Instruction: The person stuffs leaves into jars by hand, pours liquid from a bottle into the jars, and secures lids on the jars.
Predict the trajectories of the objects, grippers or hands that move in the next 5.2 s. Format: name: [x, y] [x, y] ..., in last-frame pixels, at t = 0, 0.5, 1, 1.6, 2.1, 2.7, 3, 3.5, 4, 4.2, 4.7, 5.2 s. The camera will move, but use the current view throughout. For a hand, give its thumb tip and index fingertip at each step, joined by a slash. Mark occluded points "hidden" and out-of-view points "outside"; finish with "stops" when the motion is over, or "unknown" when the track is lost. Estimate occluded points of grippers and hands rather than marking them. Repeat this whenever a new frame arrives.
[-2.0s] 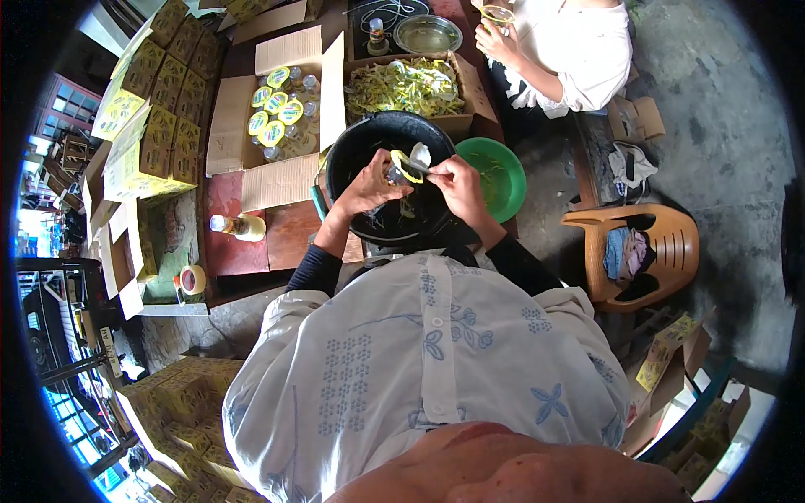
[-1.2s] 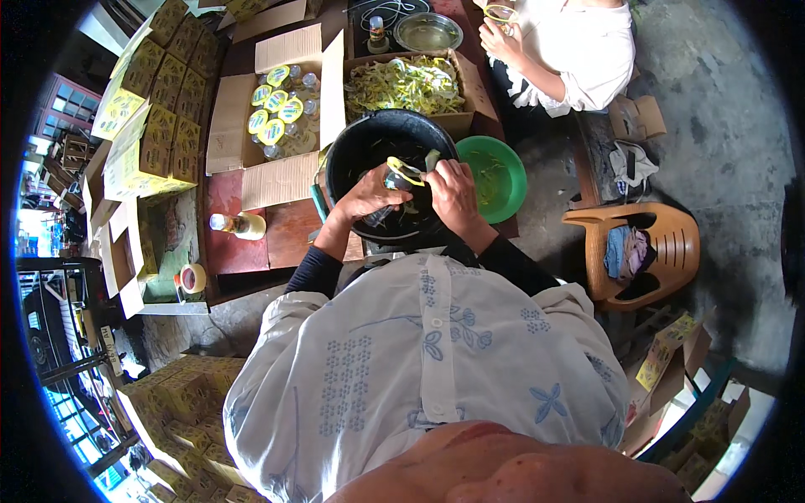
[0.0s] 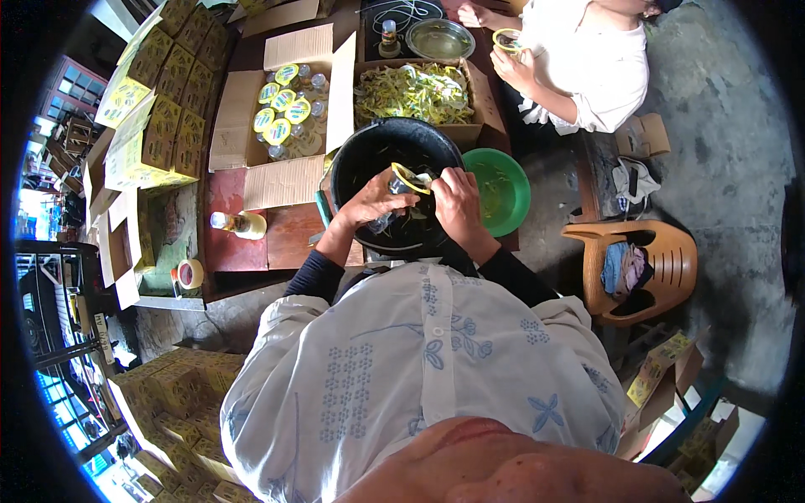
clear plastic cup with yellow rim: [404, 184] [403, 182] [400, 183] [396, 179] [389, 179] [398, 178] [397, 180] [394, 185] [397, 196] [396, 194] [396, 190] [379, 192]
small metal cutter blade: [426, 182] [425, 181] [424, 177] [423, 172] [412, 180] [425, 181] [425, 182] [422, 191] [419, 200] [417, 195] [410, 185] [404, 176]
left hand: [416, 202]/[413, 183] [420, 202]/[408, 175] [414, 199]/[410, 181] [407, 197]/[398, 167] [409, 197]/[398, 171] [407, 195]/[397, 173] [408, 196]/[401, 177] [401, 203]/[401, 186] [408, 209]/[409, 199] [403, 203]/[405, 199] [410, 205]/[399, 186] [390, 191]/[384, 183]
right hand: [435, 191]/[435, 189] [436, 191]/[434, 188] [438, 185]/[437, 183] [431, 179]/[436, 176] [428, 183]/[426, 181] [436, 186]/[435, 183] [436, 186]/[434, 184] [432, 197]/[430, 195] [427, 204]/[428, 205] [427, 201]/[429, 202] [431, 193]/[432, 193] [419, 179]/[418, 179]

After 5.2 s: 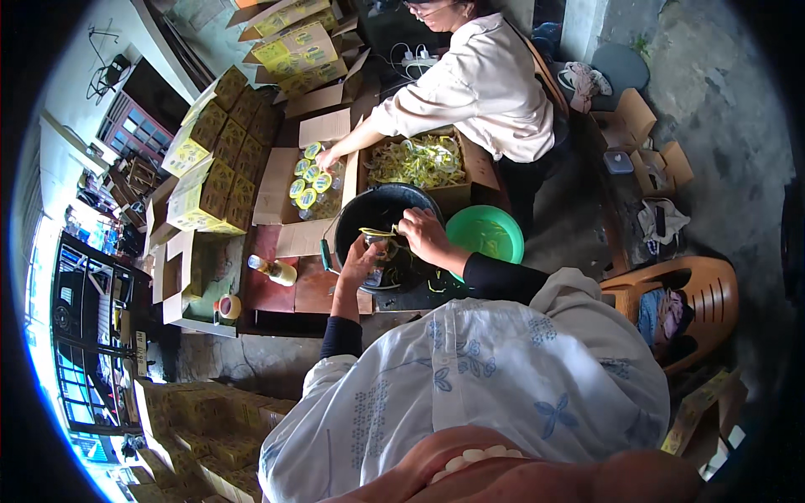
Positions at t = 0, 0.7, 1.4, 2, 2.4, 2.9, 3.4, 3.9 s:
clear plastic cup with yellow rim: [375, 244] [371, 240] [377, 245] [399, 247] [396, 250] [388, 238] [380, 236] [382, 242]
small metal cutter blade: [394, 230] [468, 216] [490, 262] [506, 224] [431, 225] [417, 223] [417, 228] hidden
left hand: [381, 242]/[382, 238] [385, 243]/[374, 234] [389, 251]/[368, 235] [410, 256]/[388, 237] [406, 258]/[385, 245] [398, 249]/[382, 237] [389, 251]/[384, 243] [388, 252]/[387, 246]
right hand: [407, 233]/[406, 232] [465, 225]/[469, 219] [496, 265]/[495, 260] [505, 233]/[508, 230] [437, 232]/[440, 227] [427, 230]/[425, 224] [428, 231]/[425, 227] [421, 236]/[422, 235]

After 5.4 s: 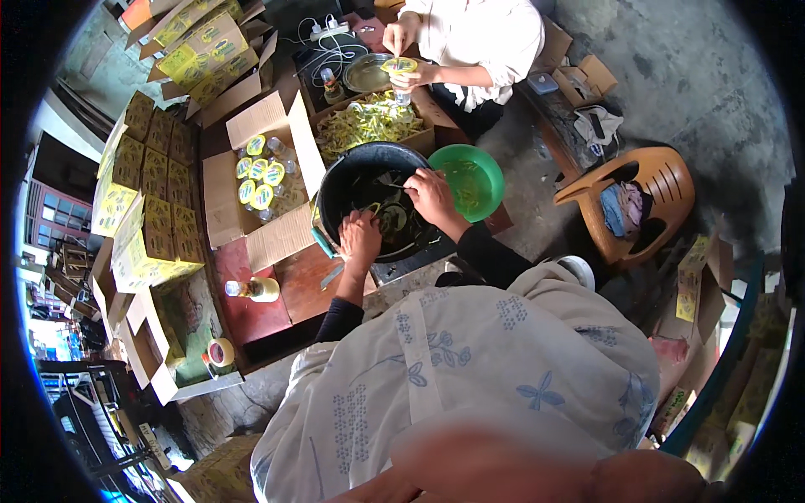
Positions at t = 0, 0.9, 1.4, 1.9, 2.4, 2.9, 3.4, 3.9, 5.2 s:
small metal cutter blade: [398, 186] [470, 187] [464, 191] [455, 195] [462, 188] [459, 200] [468, 181] [408, 176] [396, 181]
left hand: [376, 221]/[371, 218] [364, 216]/[365, 212] [358, 214]/[358, 223] [344, 213]/[345, 219] [343, 216]/[345, 222] [368, 221]/[363, 219] [372, 213]/[366, 210] [384, 213]/[377, 212] [380, 217]/[371, 211]
right hand: [410, 189]/[411, 188] [477, 194]/[480, 189] [474, 195]/[475, 190] [464, 197]/[464, 194] [471, 187]/[472, 186] [468, 198]/[465, 199] [472, 179]/[471, 176] [421, 178]/[421, 172] [409, 183]/[407, 180]

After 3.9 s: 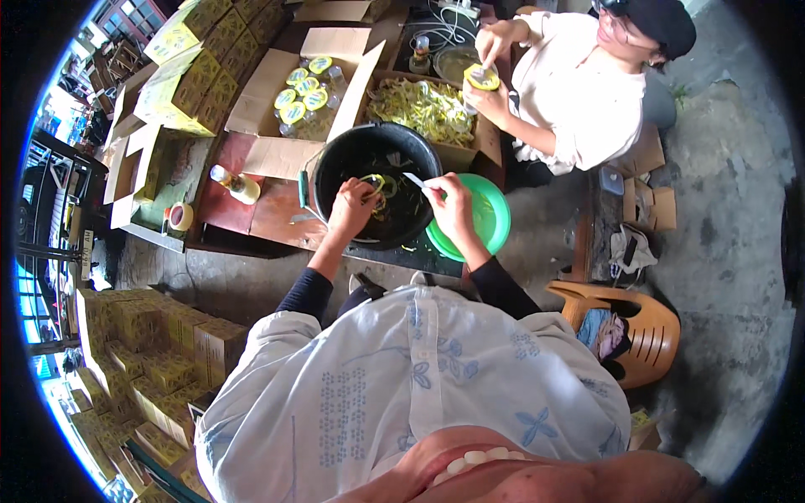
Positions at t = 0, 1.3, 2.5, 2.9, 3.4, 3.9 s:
clear plastic cup with yellow rim: [372, 191] [367, 183] [356, 181] [357, 184] [360, 183] [366, 187]
small metal cutter blade: [415, 180] [406, 177] [388, 187] [374, 189] stops
left hand: [376, 197]/[371, 192] [370, 198]/[366, 187] [368, 195]/[352, 158] [367, 198]/[353, 163] [370, 196]/[354, 170] [374, 200]/[359, 180]
right hand: [426, 190]/[428, 184] [416, 186]/[416, 183] [395, 200]/[397, 195] [382, 202]/[382, 197] stops

